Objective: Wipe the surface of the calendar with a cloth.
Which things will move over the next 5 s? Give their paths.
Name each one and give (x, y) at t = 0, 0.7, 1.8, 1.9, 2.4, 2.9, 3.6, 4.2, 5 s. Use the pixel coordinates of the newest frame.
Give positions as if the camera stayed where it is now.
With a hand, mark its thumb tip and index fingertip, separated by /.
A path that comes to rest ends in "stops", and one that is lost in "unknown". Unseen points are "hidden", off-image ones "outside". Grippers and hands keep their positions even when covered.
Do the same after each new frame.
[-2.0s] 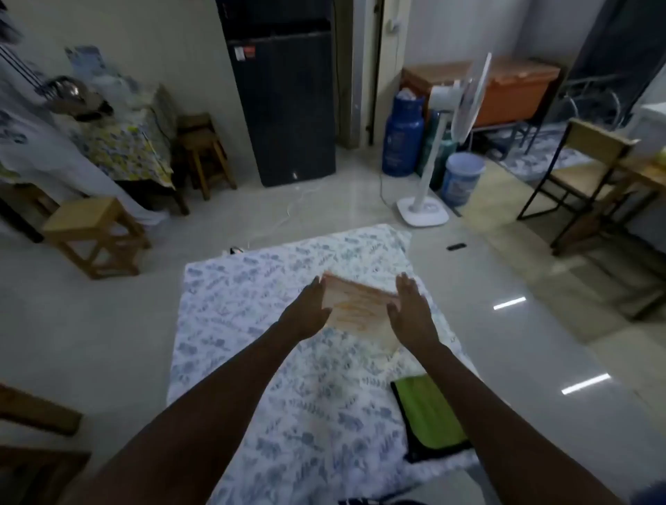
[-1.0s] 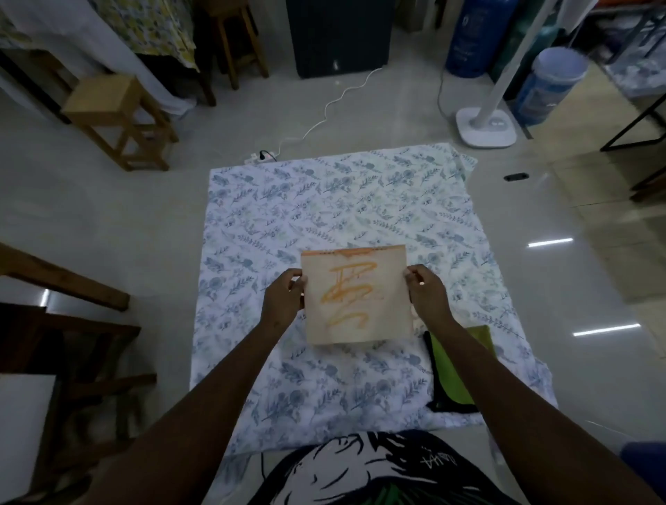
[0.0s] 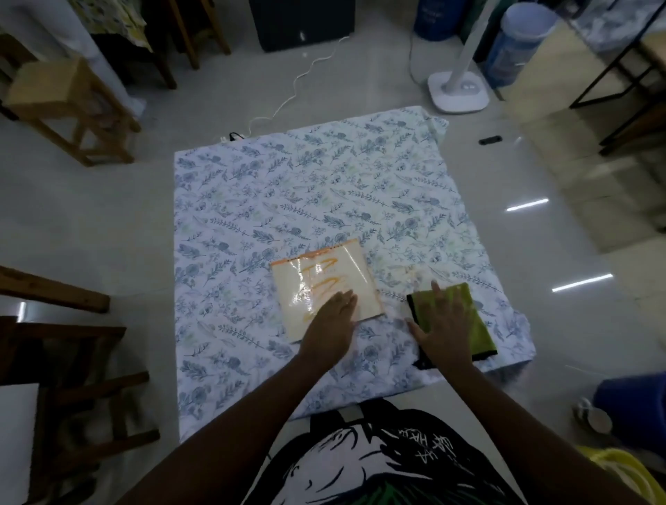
green cloth with black edging: (451, 325) (415, 304) (338, 300) (339, 294) (327, 276) (307, 275) (338, 299) (351, 271) (331, 308)
left hand: (351, 322)/(350, 298) (336, 325)/(323, 301) (301, 334)/(277, 283) (301, 333)/(277, 282) (301, 332)/(276, 283) (301, 331)/(264, 286) (300, 332)/(265, 286) (300, 333)/(275, 280) (295, 341)/(276, 282)
right hand: (407, 319)/(420, 290) (403, 299)/(401, 287) (322, 314)/(312, 293) (323, 300)/(313, 280) (310, 282)/(305, 265) (291, 284)/(285, 265) (330, 314)/(315, 297) (335, 271)/(333, 251) (319, 318)/(306, 304)

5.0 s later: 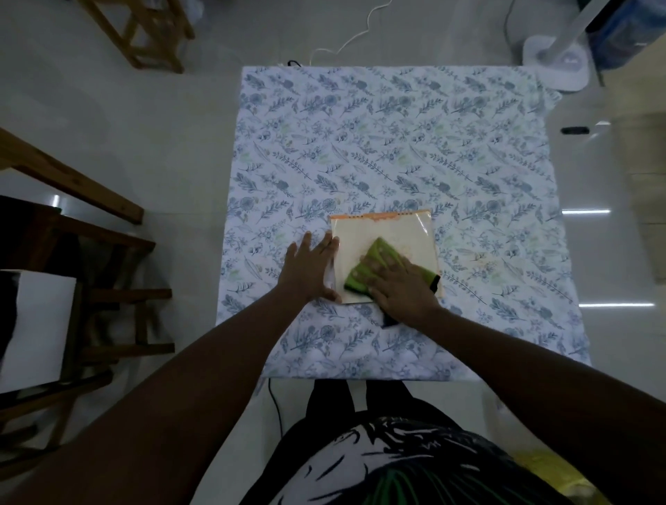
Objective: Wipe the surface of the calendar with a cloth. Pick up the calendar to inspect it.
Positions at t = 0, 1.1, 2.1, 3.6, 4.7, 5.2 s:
green cloth with black edging: (389, 278) (392, 249) (375, 246) (486, 310) stops
left hand: (342, 302)/(333, 236) (342, 303)/(331, 239) (343, 302)/(322, 237) (418, 314)/(420, 277) (341, 251)/(338, 252) (335, 245)/(325, 246)
right hand: (372, 285)/(360, 267) (366, 243)/(369, 223) (345, 251)/(344, 228) (472, 311)/(490, 287) (437, 256)/(432, 255) (434, 246)/(438, 256)

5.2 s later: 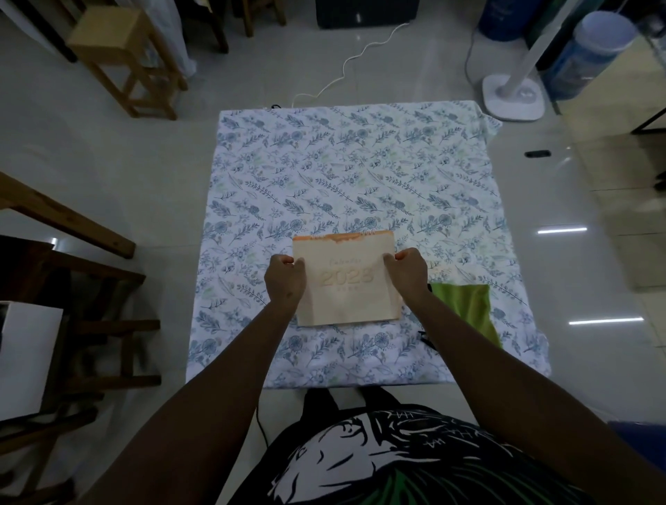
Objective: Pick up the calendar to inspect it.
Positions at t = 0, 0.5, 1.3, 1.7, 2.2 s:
cream desk calendar with orange trim: (347, 278) (376, 244) (403, 214) (360, 158) (272, 103)
left hand: (298, 259)/(291, 261) (328, 221)/(325, 205) (351, 198)/(351, 178) (301, 143)/(300, 121) (217, 100)/(220, 79)
right hand: (389, 256)/(393, 265) (430, 225)/(431, 216) (450, 210)/(454, 204) (402, 142)/(408, 134) (315, 95)/(321, 82)

